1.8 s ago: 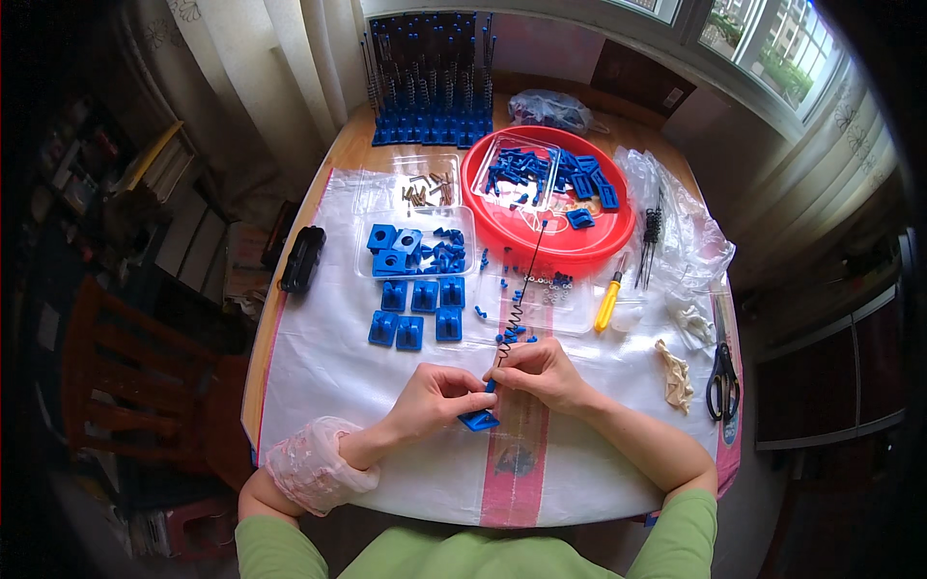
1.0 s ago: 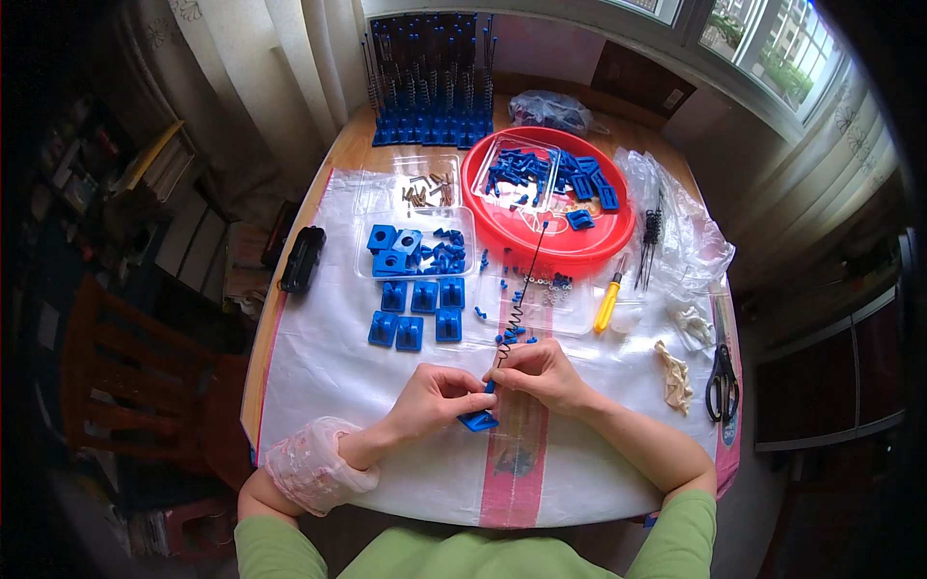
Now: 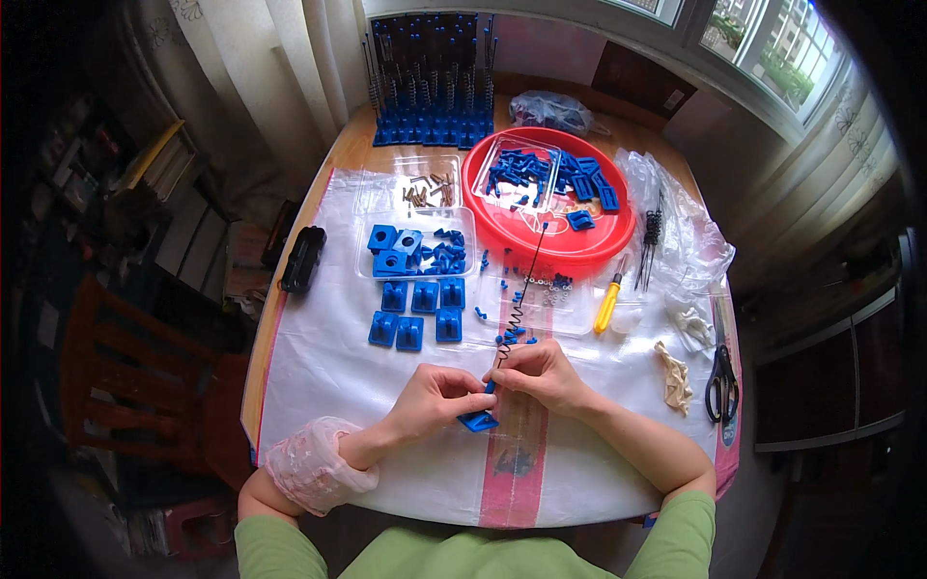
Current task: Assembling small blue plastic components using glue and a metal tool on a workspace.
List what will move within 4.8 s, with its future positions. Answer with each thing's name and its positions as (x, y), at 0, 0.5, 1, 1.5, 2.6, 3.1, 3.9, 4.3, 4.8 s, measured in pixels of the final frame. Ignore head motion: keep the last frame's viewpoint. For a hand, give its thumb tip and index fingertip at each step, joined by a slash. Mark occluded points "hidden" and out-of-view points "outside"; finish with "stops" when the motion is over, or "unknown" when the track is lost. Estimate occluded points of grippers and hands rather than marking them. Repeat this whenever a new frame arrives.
blue base with coiled wire antenna: (511, 326) (513, 326) (516, 327) (519, 323) (513, 326) (511, 322) (517, 317) (525, 319) (531, 336)
black oblong case: (303, 259) (303, 259) (303, 259) (303, 259) (306, 257) (277, 336) (273, 345) stops
left hand: (488, 401)/(491, 399) (488, 400)/(493, 398) (489, 400)/(493, 399) (489, 393)/(487, 389) (319, 277)/(280, 261) (284, 363)/(252, 348) (480, 371)/(481, 367) (493, 385)/(506, 390) (477, 384)/(475, 377)
right hand: (496, 378)/(490, 382) (496, 376)/(489, 382) (497, 376)/(493, 383) (500, 366)/(493, 374) (496, 368)/(506, 385) (495, 370)/(490, 381) (503, 353)/(498, 365) (507, 353)/(495, 362) (501, 364)/(492, 362)

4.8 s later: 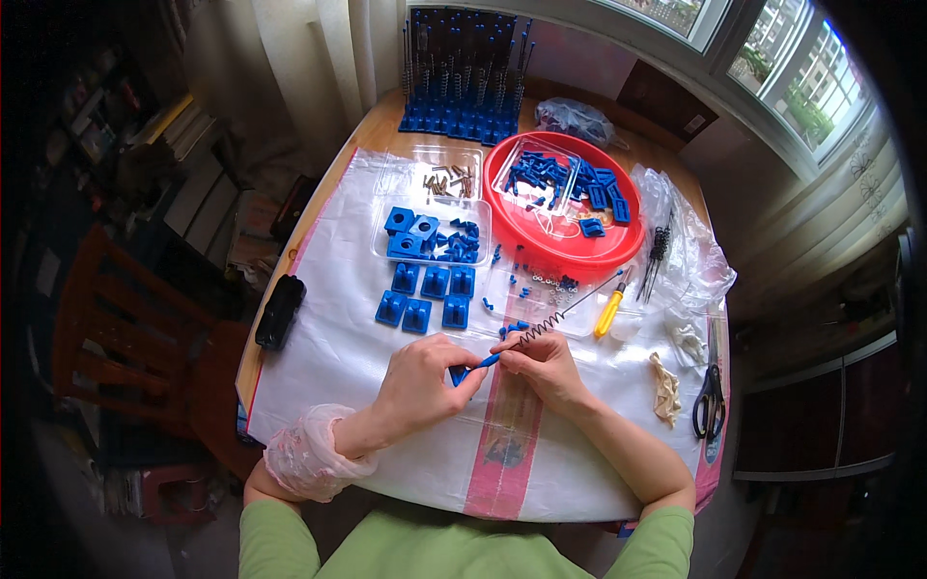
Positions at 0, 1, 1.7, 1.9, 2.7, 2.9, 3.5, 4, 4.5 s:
blue base with coiled wire antenna: (535, 331) (518, 313) (514, 314) (515, 314) (521, 315) stops
left hand: (478, 372)/(477, 365) (493, 374)/(505, 383) (494, 373)/(507, 382) (494, 372)/(507, 382) (490, 372)/(504, 383) stops

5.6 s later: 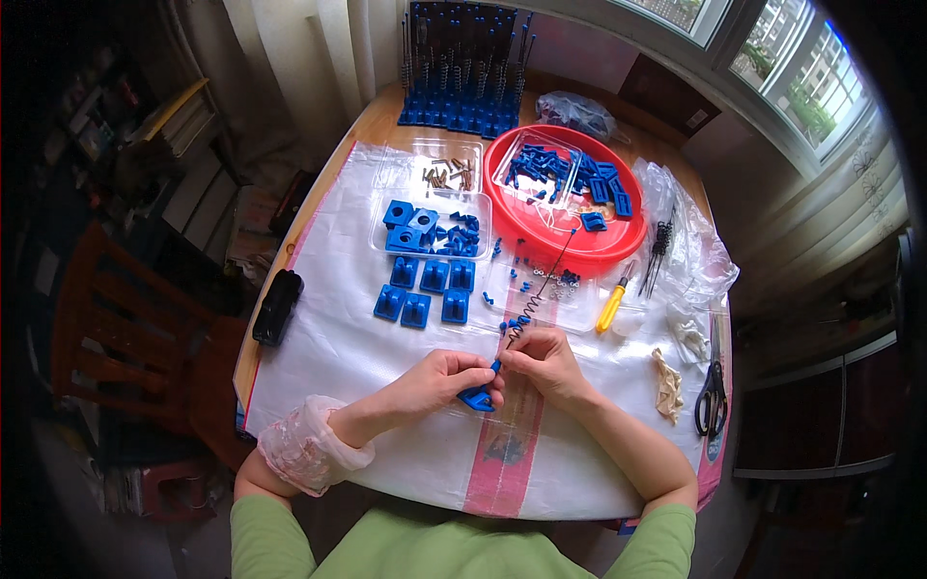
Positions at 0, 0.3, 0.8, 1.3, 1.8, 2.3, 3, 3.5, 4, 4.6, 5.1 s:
blue base with coiled wire antenna: (527, 316) (526, 315) (527, 315) (526, 315) (527, 309) (328, 181) (349, 175) (351, 173) stops
square blue plastic base: (455, 307) (455, 307) (455, 307) (455, 307) (455, 307) (455, 307) (455, 307) (455, 307) (455, 307) (454, 311) (485, 345)
left hand: (490, 373)/(503, 384) (490, 374)/(501, 385) (490, 372)/(502, 385) (494, 381)/(503, 386) (492, 378)/(504, 384) (353, 241)/(356, 236) (360, 208)/(355, 205) (363, 208)/(356, 202) (341, 210)/(333, 191) (457, 307)/(452, 294) (482, 344)/(486, 333)
right hand: (503, 356)/(502, 361) (502, 357)/(502, 361) (503, 356)/(502, 361) (503, 354)/(501, 359) (508, 347)/(506, 354) (507, 341)/(506, 352) (506, 342)/(505, 351) (504, 345)/(504, 353) (504, 343)/(505, 357) (501, 343)/(497, 356) (518, 338)/(513, 345)

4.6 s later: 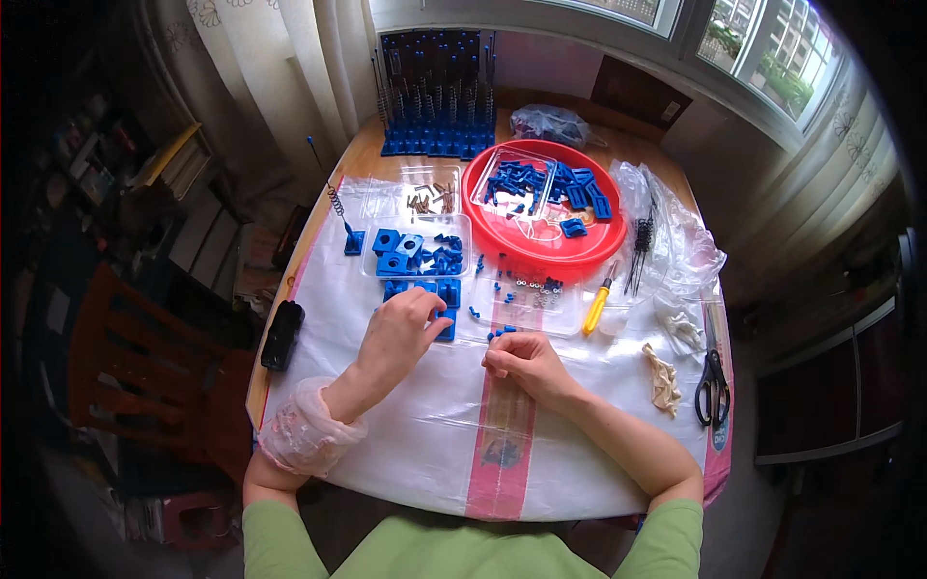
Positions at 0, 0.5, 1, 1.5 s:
square blue plastic base: (445, 327) (475, 356) (480, 361) (484, 370)
left hand: (447, 323)/(441, 311) (472, 355)/(474, 344) (479, 371)/(480, 350) (481, 378)/(481, 360)
right hand: (490, 353)/(488, 365) (505, 346)/(500, 353) (556, 345)/(563, 346) (825, 356)/(802, 343)

